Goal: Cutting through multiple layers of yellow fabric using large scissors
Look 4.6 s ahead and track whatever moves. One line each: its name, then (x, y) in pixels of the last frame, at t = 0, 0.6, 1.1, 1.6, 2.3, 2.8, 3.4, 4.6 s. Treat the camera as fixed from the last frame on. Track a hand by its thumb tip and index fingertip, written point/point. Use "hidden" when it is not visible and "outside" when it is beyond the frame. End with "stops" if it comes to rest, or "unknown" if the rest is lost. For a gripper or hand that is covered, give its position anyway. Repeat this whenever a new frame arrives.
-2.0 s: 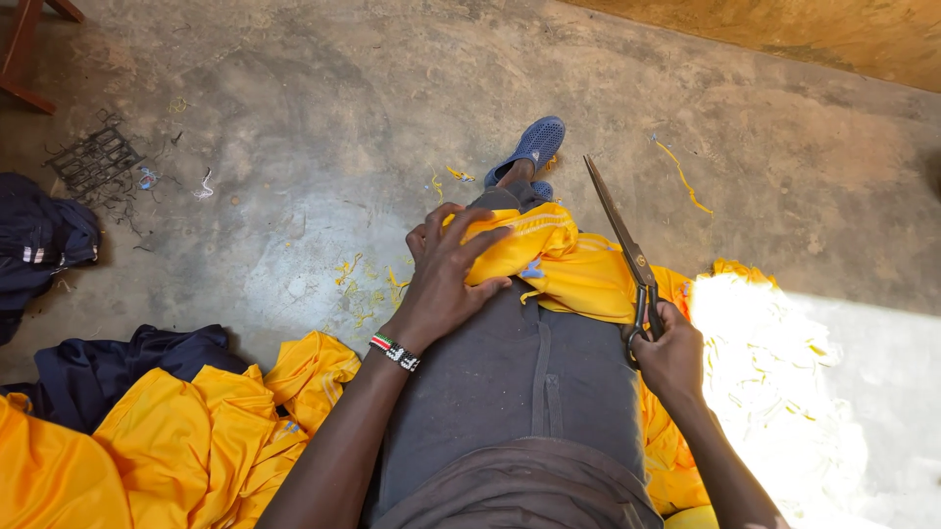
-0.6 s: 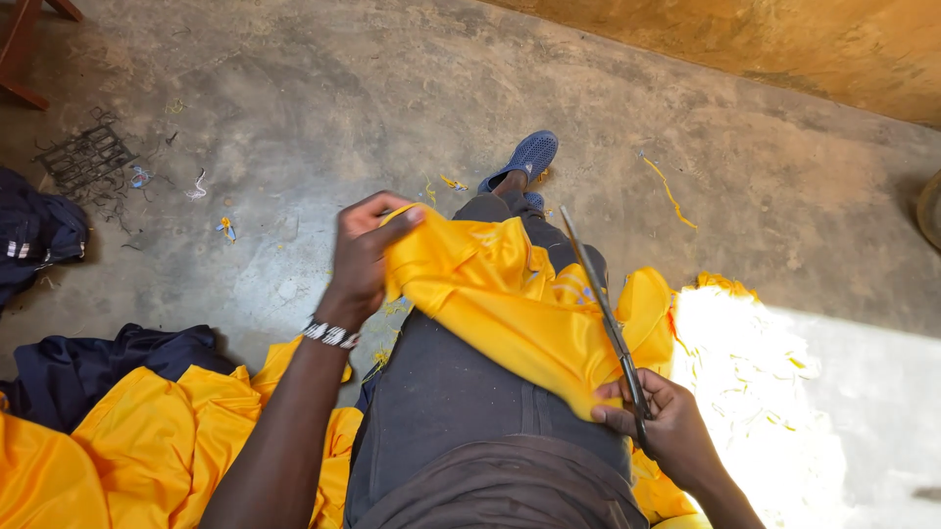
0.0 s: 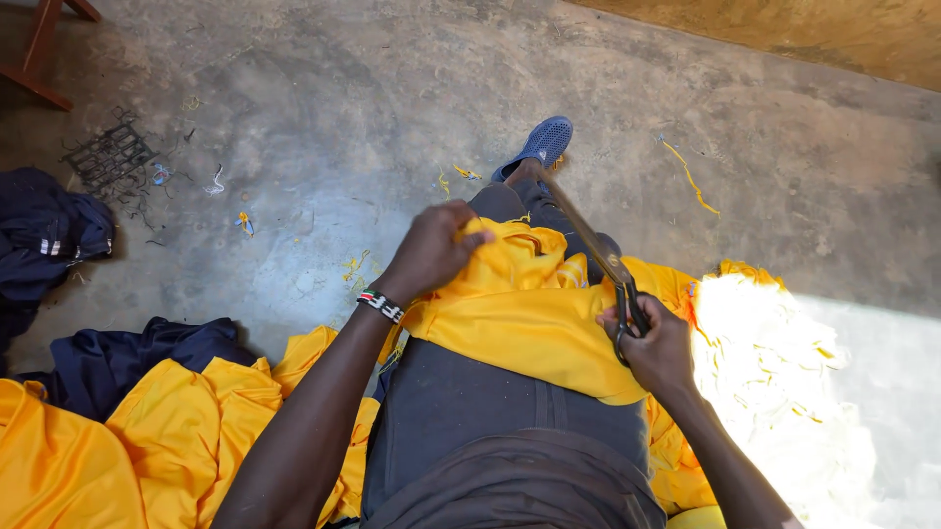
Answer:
large black-handled scissors: (610, 264) (638, 288) (624, 307) (589, 293) (614, 290) stops
yellow jersey shirt: (529, 312) (538, 306) (536, 311) (534, 311) (542, 304) (545, 306) (547, 302) (539, 300)
left hand: (487, 234)/(483, 230) (513, 272)/(524, 261) (489, 247)/(486, 254) (496, 263)/(499, 263) (510, 264)/(519, 239) (501, 236)/(510, 239) (503, 233)/(511, 243) (487, 237)/(492, 235)
right hand: (596, 320)/(610, 318) (628, 359)/(636, 360) (636, 372)/(687, 367) (649, 340)/(660, 333) (596, 341)/(625, 356) (619, 349)/(623, 354) (600, 338)/(627, 352) (613, 354)/(671, 368)

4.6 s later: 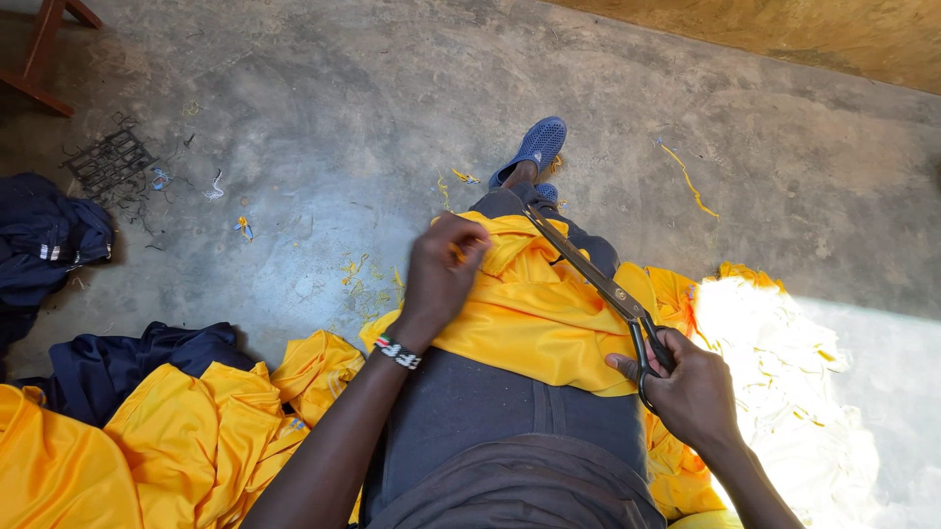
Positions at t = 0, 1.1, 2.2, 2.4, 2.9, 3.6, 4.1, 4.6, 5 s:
large black-handled scissors: (617, 295) (509, 179) (537, 177) (539, 178) (556, 201) (474, 158) (523, 160) (526, 161) (570, 231)
yellow jersey shirt: (535, 306) (513, 318) (515, 308) (516, 310) (519, 304) (509, 309) (526, 308) (519, 305) (521, 303)
left hand: (482, 243)/(487, 241) (480, 266)/(444, 242) (459, 247)/(472, 215) (492, 250)/(508, 227) (435, 197)/(441, 201) (441, 205)/(454, 207) (464, 264)/(480, 259) (482, 251)/(492, 238) (441, 222)/(451, 225)
right hand: (610, 360)/(667, 373) (485, 251)/(506, 245) (522, 247)/(538, 249) (519, 250)/(535, 250) (547, 267)/(562, 267) (487, 233)/(499, 226) (520, 247)/(542, 238) (513, 235)/(531, 235) (593, 294)/(621, 277)

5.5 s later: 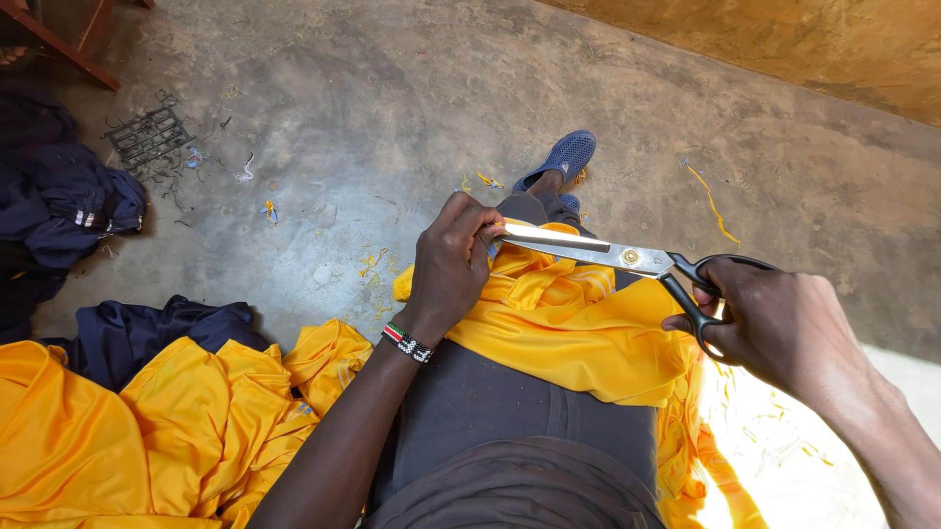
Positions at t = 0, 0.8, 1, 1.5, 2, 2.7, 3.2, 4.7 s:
large black-handled scissors: (629, 259) (583, 209) (536, 213) (612, 292) (591, 281) (602, 188) (607, 193) (653, 323)
yellow jersey shirt: (553, 312) (540, 315) (528, 319) (541, 319) (544, 310) (554, 304) (569, 300) (569, 319)
left hand: (492, 222)/(500, 223) (492, 235)/(463, 234) (483, 244)/(487, 236) (471, 226)/(477, 236) (466, 223)/(475, 230) (497, 235)/(495, 218) (549, 271)/(546, 257) (517, 273)/(528, 279)
right hand: (693, 324)/(720, 309) (608, 292)/(621, 272) (555, 285)/(577, 275) (632, 357)/(672, 352) (639, 343)/(646, 335) (585, 252)/(594, 251) (577, 256)/(593, 259) (677, 386)/(720, 387)

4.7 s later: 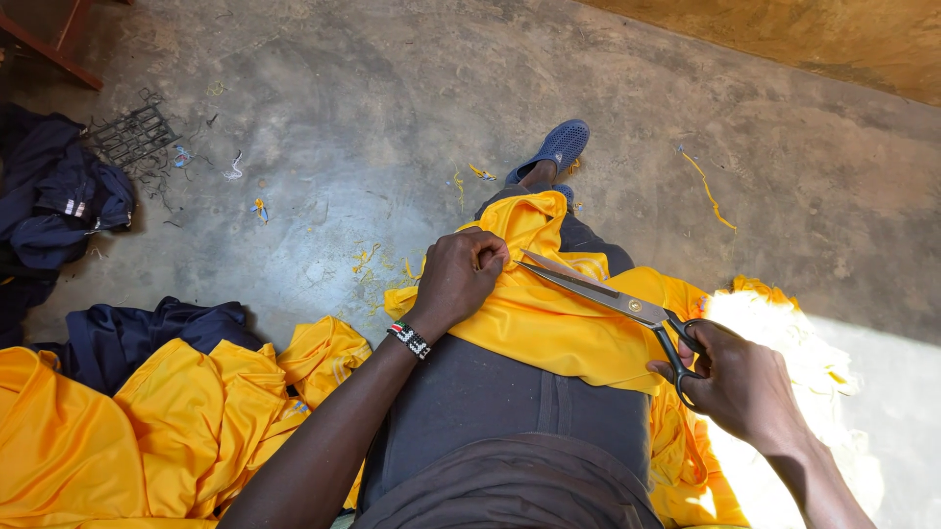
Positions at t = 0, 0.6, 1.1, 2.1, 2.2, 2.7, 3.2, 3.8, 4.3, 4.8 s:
large black-handled scissors: (632, 306) (627, 286) (591, 267) (588, 202) (581, 174) (657, 136) (649, 129) (609, 169) (621, 245) (632, 248)
yellow jersey shirt: (544, 303) (523, 286) (523, 286) (510, 276) (521, 278) (540, 265) (553, 287) (534, 287) (537, 302) (544, 303)
left hand: (493, 259)/(503, 264) (430, 210)/(441, 208) (405, 209)/(419, 201) (452, 182)/(455, 180) (491, 176)/(484, 162) (478, 179)/(506, 162) (542, 188)/(560, 186) (482, 218)/(495, 203) (426, 305)/(436, 314) (560, 232)/(555, 210)
right hand: (656, 368)/(698, 367) (638, 351)/(678, 352) (578, 327)/(603, 335) (556, 258)/(575, 266) (533, 230)/(559, 235) (617, 205)/(630, 198) (614, 208)/(628, 208) (544, 247)/(578, 244) (601, 307)/(620, 304) (609, 300)/(638, 307)

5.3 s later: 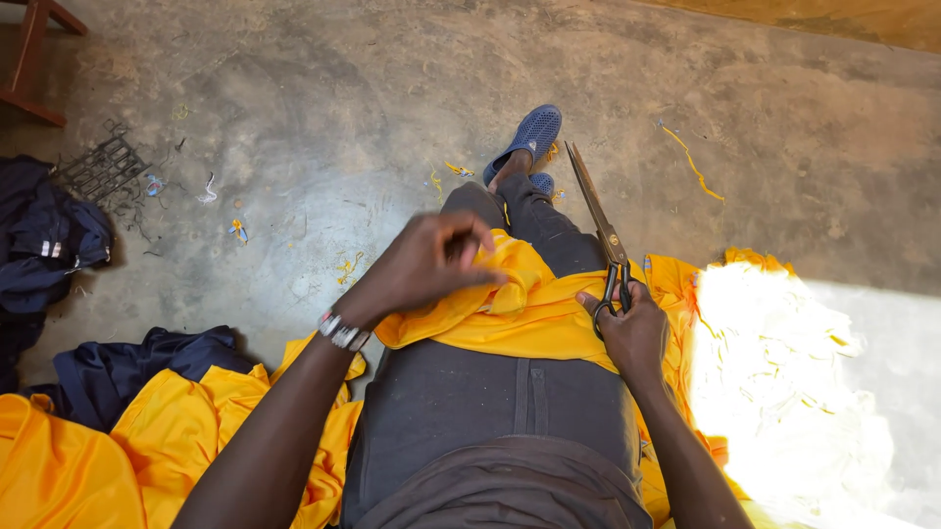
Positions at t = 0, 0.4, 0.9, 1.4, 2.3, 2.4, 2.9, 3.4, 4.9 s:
large black-handled scissors: (610, 241) (608, 242) (604, 242) (605, 246) (602, 358) (602, 358) (606, 359) (593, 353) (649, 225)
yellow jersey shirt: (523, 306) (509, 306) (503, 307) (501, 318) (503, 329) (501, 329) (508, 324) (508, 320) (531, 287)
left hand: (496, 282)/(492, 254) (446, 273)/(456, 260) (460, 305)/(476, 287) (444, 302)/(457, 303) (449, 314)/(453, 317) (452, 308)/(453, 319) (456, 303)/(459, 310) (459, 306)/(462, 311) (415, 333)/(445, 308)
right hand: (582, 296)/(612, 304) (583, 297)/(613, 306) (579, 295)/(609, 301) (585, 304)/(616, 305) (635, 440)/(689, 433) (635, 442)/(687, 435) (638, 437)/(694, 430) (634, 420)/(679, 420) (616, 289)/(636, 283)

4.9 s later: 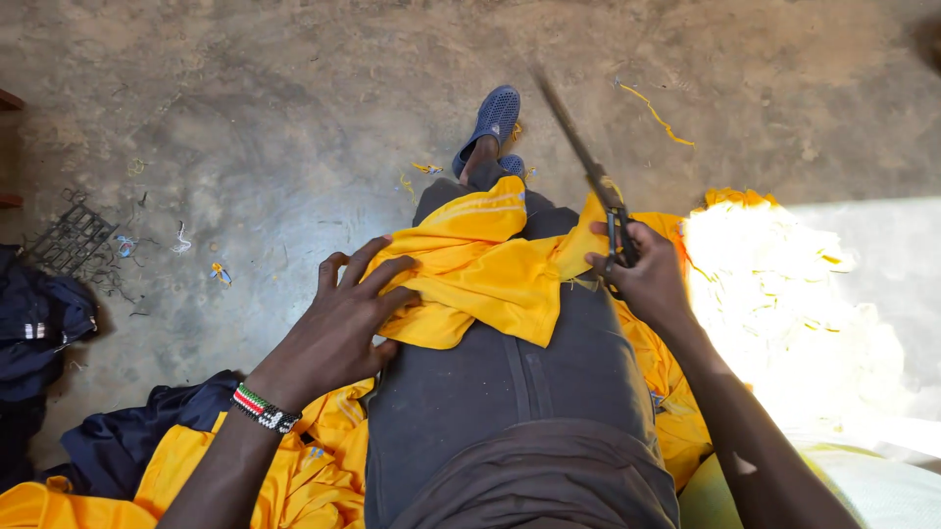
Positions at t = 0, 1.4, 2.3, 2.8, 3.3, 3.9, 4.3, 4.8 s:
large black-handled scissors: (603, 185) (687, 202) (565, 258) (551, 259) (510, 294) (504, 299) stops
yellow jersey shirt: (497, 270) (568, 269) (530, 275) (507, 271) (471, 269) (467, 271) (464, 275) (464, 279)
left hand: (389, 339)/(415, 308) (509, 263)/(527, 252) (505, 248)/(480, 228) (448, 225)/(461, 238) (375, 279)/(386, 274) (442, 313)/(432, 296) (405, 305)/(416, 304) (407, 321)/(419, 302)
right hand: (584, 255)/(602, 245) (658, 298)/(689, 294) (565, 333)/(584, 324) (554, 327)/(573, 320) (541, 361)/(567, 350) (533, 364)/(559, 351) stops

